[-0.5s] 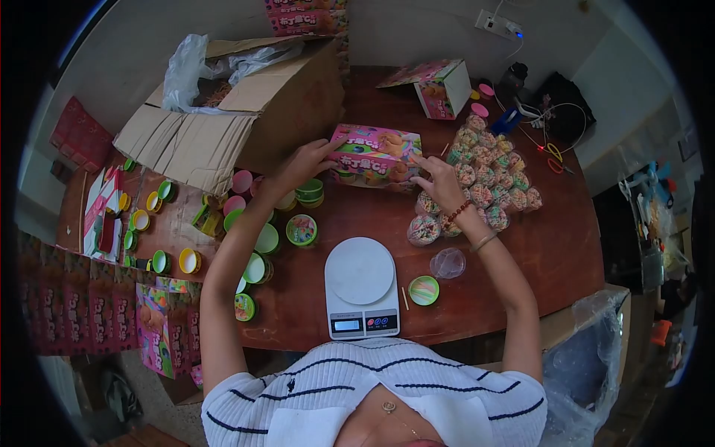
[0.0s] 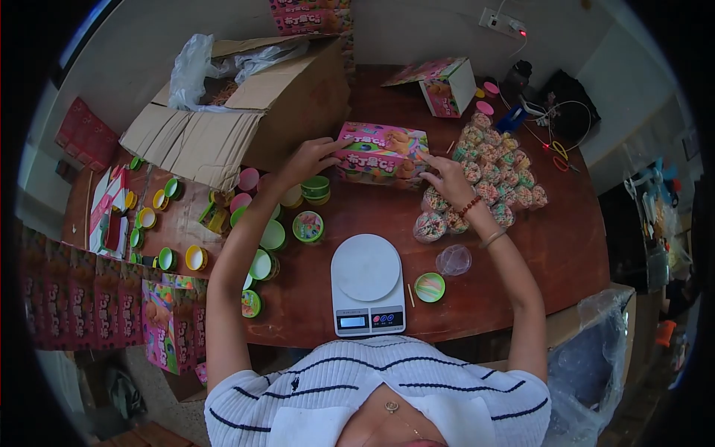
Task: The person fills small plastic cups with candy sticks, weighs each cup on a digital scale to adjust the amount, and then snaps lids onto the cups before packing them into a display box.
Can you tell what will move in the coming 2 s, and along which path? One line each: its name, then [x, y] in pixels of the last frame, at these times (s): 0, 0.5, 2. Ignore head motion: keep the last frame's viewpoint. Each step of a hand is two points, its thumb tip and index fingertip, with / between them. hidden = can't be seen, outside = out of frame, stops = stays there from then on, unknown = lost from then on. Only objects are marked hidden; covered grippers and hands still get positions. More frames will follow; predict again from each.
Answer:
pink candy display box: [382, 154] [383, 154] [202, 286]
left hand: [338, 162]/[354, 136] [339, 172]/[353, 148] [223, 348]/[192, 329]
right hand: [423, 175]/[416, 147] [423, 176]/[416, 152] [282, 288]/[222, 255]

